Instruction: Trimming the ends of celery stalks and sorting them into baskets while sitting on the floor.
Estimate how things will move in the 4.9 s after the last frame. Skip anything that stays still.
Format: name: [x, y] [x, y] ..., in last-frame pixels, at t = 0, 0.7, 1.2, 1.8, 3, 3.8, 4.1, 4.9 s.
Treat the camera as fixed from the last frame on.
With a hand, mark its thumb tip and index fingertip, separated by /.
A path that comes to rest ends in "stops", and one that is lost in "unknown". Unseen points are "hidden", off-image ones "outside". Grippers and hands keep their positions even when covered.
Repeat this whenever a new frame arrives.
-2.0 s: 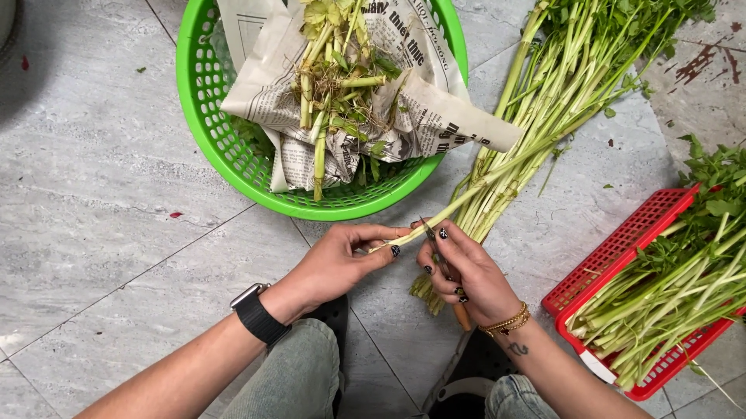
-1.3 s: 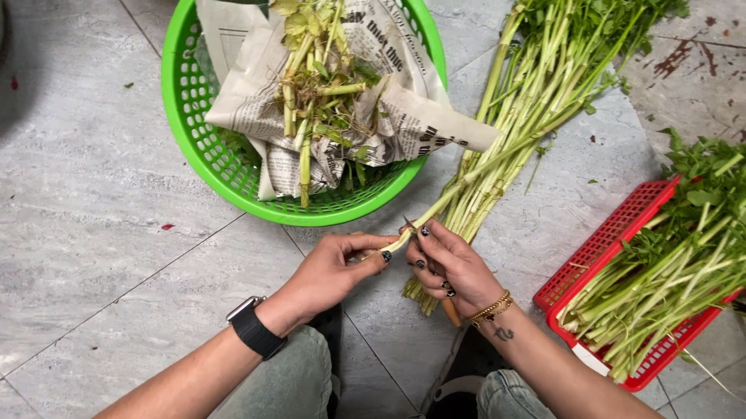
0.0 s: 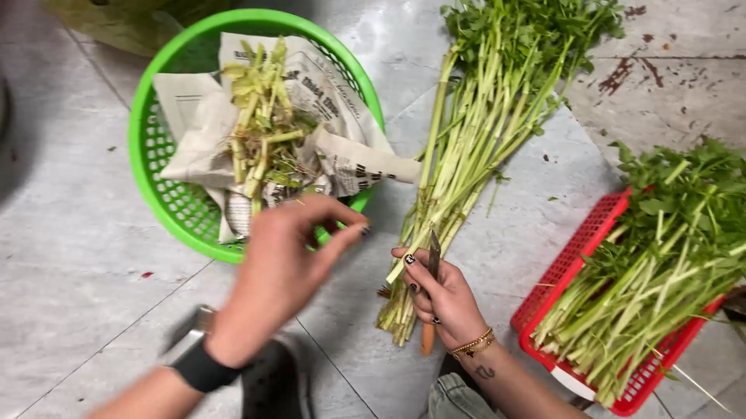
small knife with orange handle: [431, 285] [489, 311] [502, 269] [503, 270] [510, 278] [504, 274] [507, 276] [517, 284]
long thick celery stalk: [469, 189] [496, 210] [505, 207] [501, 213] [509, 213] [502, 207] [504, 208] [495, 229]
left hand: [357, 235]/[362, 229] [460, 258]/[453, 260] [469, 260]/[463, 270] [463, 251]/[460, 257] [463, 245]/[461, 253] [260, 151]/[239, 167] [280, 170]/[243, 145] [480, 252]/[484, 264]
right hand: [411, 264]/[396, 253] [469, 281]/[467, 264] [483, 240]/[480, 237] [488, 237]/[471, 230] [501, 246]/[479, 232] [493, 245]/[483, 237] [494, 248]/[482, 235] [491, 269]/[489, 269]

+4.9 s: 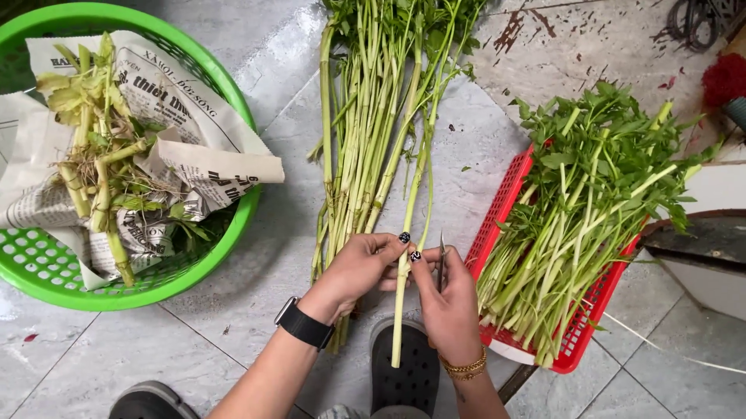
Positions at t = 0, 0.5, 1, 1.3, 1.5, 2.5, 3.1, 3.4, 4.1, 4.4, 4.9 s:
small knife with orange handle: [442, 275] [444, 288] [433, 337] [412, 361] [462, 300] [121, 261] [55, 263] [114, 238] [119, 281] [109, 290] [111, 282]
long thick celery stalk: [409, 221] [405, 217] [391, 179] stops
thin celery stem with small leaves: [430, 192] [431, 195] [406, 229] [391, 240] [386, 235] [112, 284] [72, 313] [72, 313] [68, 309] [72, 312] [90, 314]
left hand: [403, 246]/[409, 258] [400, 244]/[409, 258] [394, 220]/[388, 211] [391, 213]/[404, 202] [389, 222]/[400, 207] [85, 295]/[107, 259] [36, 302]/[53, 267] [28, 306]/[54, 271] [43, 307]/[68, 276] [52, 307]/[68, 272] [66, 304]/[75, 269]
right hand: [414, 264]/[413, 264] [413, 279]/[417, 273] [397, 343]/[401, 337] [385, 374]/[390, 355] [438, 320]/[427, 271] [133, 284]/[104, 225] [46, 266]/[15, 228] [77, 196]/[39, 161] [101, 278]/[57, 245] [90, 295]/[48, 247] [97, 287]/[64, 245]

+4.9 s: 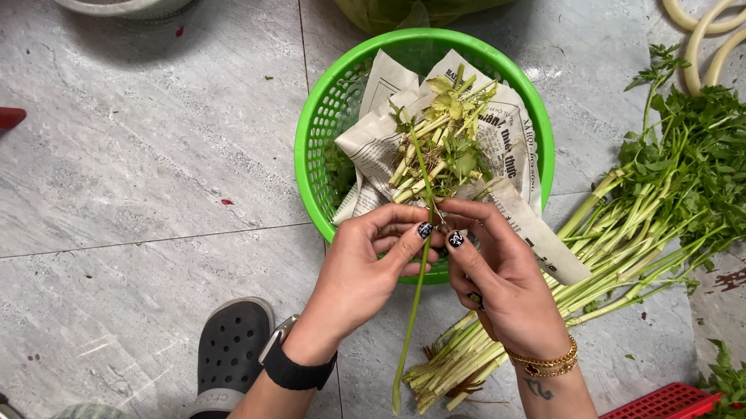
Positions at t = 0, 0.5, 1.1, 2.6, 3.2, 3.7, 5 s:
small knife with orange handle: [457, 248] [485, 241] [498, 230] outside outside [542, 371] [509, 395]
long thick celery stalk: [592, 314] [592, 314] [592, 314] [592, 314] [592, 314] [592, 314] [549, 340]
left hand: [428, 240]/[434, 220] [421, 249]/[433, 232] [429, 269]/[441, 257] [554, 274]/[564, 249] [497, 307]/[491, 285] [470, 296]/[468, 279] [528, 325]/[528, 323]
right hand: [453, 247]/[443, 203] [479, 210]/[456, 166] [494, 199]/[462, 160] [628, 410]/[631, 388] outside/[627, 410] [537, 336]/[541, 322] [499, 359]/[502, 352]

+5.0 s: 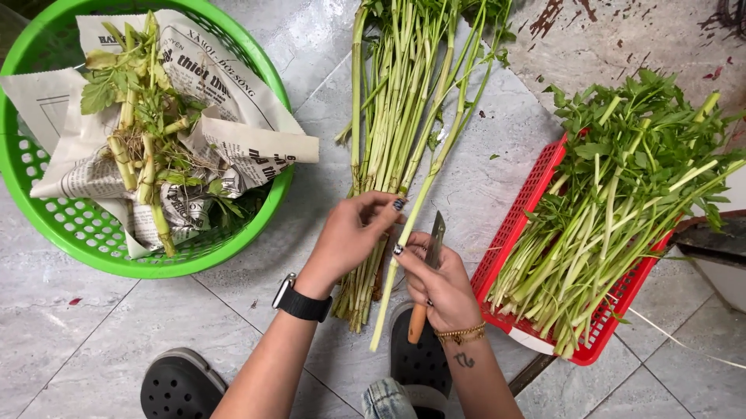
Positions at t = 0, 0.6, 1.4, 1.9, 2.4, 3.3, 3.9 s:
small knife with orange handle: [428, 274] [449, 239] [477, 184] [489, 195] [494, 199] [524, 201] [526, 82]
long thick celery stalk: [417, 207] [413, 207] [431, 200] [434, 208] [441, 197] [462, 194] [310, 172]
leafy celery side stem: [476, 102] [486, 103] [491, 89] [507, 101] [525, 112] [555, 116] outside
left hand: [394, 209]/[400, 204] [404, 214]/[404, 202] [406, 236]/[407, 221] [429, 203]/[426, 205] [416, 190]/[420, 192] [390, 181]/[389, 171] [35, 249]/[0, 259]
right hand: [400, 252]/[403, 243] [432, 208]/[421, 198] [449, 157]/[445, 152] [453, 173]/[456, 164] [461, 177]/[461, 168] [498, 155]/[499, 147] [449, 37]/[470, 46]

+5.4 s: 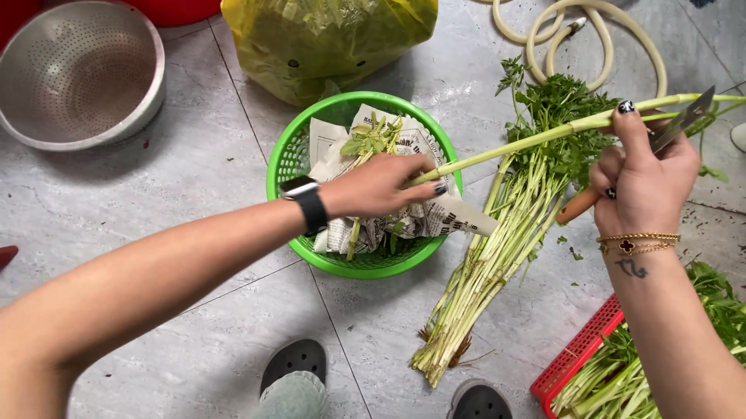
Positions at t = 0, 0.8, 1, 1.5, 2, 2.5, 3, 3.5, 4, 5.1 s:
small knife with orange handle: [641, 152] [650, 154] [650, 156] [624, 165] [586, 180] [528, 196] [515, 220] [511, 235] [550, 224] [564, 214]
long thick celery stalk: [554, 134] [543, 135] [543, 135] [556, 139] [497, 173] [440, 215] [407, 234] [427, 245] [388, 222] [397, 218]
leafy celery side stem: [664, 116] [676, 119] [676, 118] [677, 126] [605, 135] [524, 143] [532, 175] [526, 203] [569, 190] [556, 182]
left hand: [436, 189]/[433, 186] [376, 179]/[382, 189] [387, 192]/[390, 180] [420, 186]/[427, 182] [388, 190]/[410, 185] [467, 196]/[468, 192] [429, 184]/[437, 193] [412, 169]/[420, 181] [403, 180]/[396, 172] [419, 201]/[416, 195]
right hand: [628, 112]/[637, 117] [646, 111]/[650, 119] [646, 111]/[650, 121] [607, 124]/[616, 130] [557, 144]/[566, 151] [501, 167]/[497, 173] [488, 198]/[484, 192] [491, 211]/[483, 207] [525, 197]/[515, 206] [536, 190]/[530, 196]

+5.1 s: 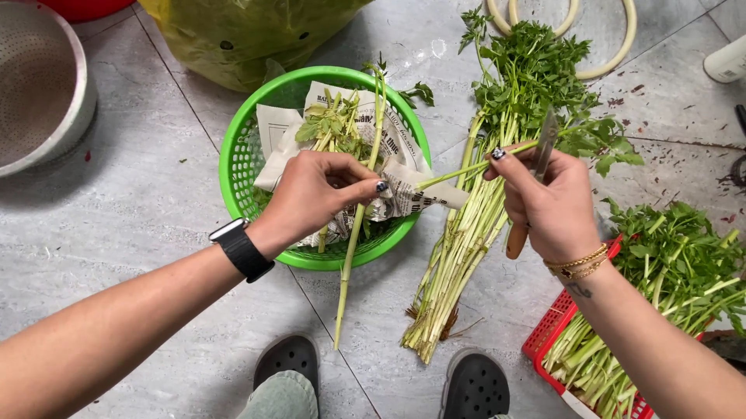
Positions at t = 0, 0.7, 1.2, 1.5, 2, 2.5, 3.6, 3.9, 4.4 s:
small knife with orange handle: [534, 183] [493, 201] [507, 200] [556, 194] outside [647, 294] [529, 228] [538, 229] [545, 233]
long thick celery stalk: [362, 205] [362, 205] [362, 205] [362, 205] [362, 205] [362, 205] [459, 230] stops
leafy celery side stem: [522, 149] [500, 158] [499, 167] [542, 160] outside hidden hidden hidden hidden
left hand: [380, 187]/[378, 181] [393, 204]/[401, 207] [389, 204]/[387, 208] [362, 178]/[341, 180] [316, 146]/[320, 132] [374, 177]/[357, 179] [457, 229]/[466, 220] [470, 211]/[474, 224] [481, 217]/[487, 225]
right hand: [503, 160]/[498, 167] [460, 181]/[456, 187] [471, 187]/[465, 198] [513, 177]/[511, 190] [727, 334]/[726, 339] [633, 304]/[637, 306] [502, 215]/[495, 208] [506, 206]/[502, 212] [513, 208]/[513, 214]

